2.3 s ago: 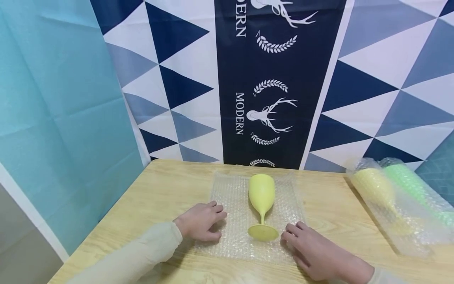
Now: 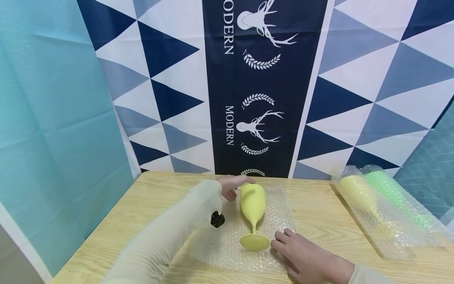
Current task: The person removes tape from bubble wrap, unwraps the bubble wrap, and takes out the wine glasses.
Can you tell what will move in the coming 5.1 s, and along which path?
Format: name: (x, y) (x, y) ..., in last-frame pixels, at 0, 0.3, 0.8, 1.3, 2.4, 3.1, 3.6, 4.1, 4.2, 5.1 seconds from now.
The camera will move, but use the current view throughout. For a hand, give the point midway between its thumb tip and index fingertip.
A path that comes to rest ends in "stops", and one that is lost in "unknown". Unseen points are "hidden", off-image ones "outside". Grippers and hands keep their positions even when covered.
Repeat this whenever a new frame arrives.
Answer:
yellow plastic wine glass: (253, 211) (253, 211) (254, 212) (254, 213) (254, 212) (252, 217) (252, 225) (246, 229) (245, 229) (218, 192)
left hand: (255, 184) (258, 186) (267, 190) (268, 189) (266, 187) (259, 187) (264, 194) (256, 201) (255, 202) (228, 170)

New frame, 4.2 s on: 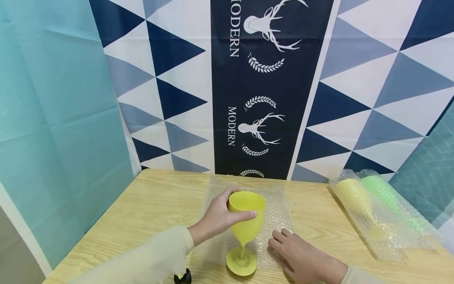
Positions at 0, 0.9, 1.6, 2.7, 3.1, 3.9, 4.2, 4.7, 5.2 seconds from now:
yellow plastic wine glass: (245, 227) (220, 190) (193, 161) (172, 166) (170, 168) stops
left hand: (256, 201) (230, 170) (201, 147) (176, 152) (173, 153) (169, 178) (182, 190) (208, 196) (228, 211)

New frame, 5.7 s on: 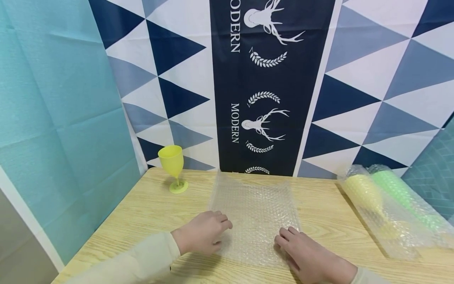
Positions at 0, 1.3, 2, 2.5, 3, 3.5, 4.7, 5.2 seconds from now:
left hand: (230, 235) (222, 245) stops
right hand: (285, 253) (292, 258) (295, 242) (301, 223) (335, 204) (369, 196) (401, 205) (385, 203)

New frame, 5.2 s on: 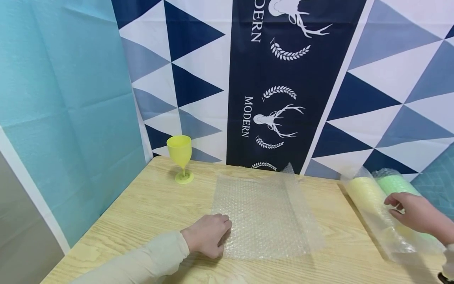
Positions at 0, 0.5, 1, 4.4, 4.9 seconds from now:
bubble-wrapped yellow wine glass: (379, 211) (366, 211) (362, 211) hidden hidden
right hand: (395, 209) (374, 205) (376, 202) unknown

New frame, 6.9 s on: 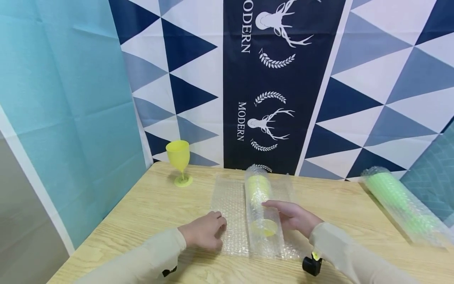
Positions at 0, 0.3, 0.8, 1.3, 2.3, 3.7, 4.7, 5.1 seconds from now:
left hand: (229, 238) (231, 237) (253, 211) (263, 209) (260, 209) (263, 209) (262, 207) (265, 207)
right hand: (269, 207) (267, 208) (267, 208) (267, 210) (273, 207) (278, 204) (263, 181) (258, 181)

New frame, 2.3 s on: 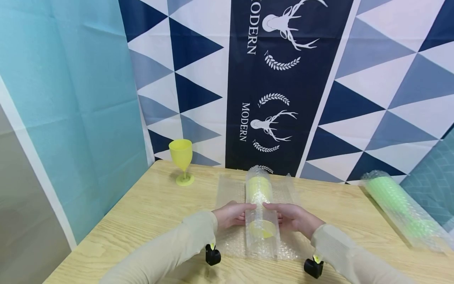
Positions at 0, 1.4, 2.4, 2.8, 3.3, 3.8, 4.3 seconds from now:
right hand: (274, 208) (279, 205) (265, 181) (260, 182) (264, 179) (263, 176) (265, 175)

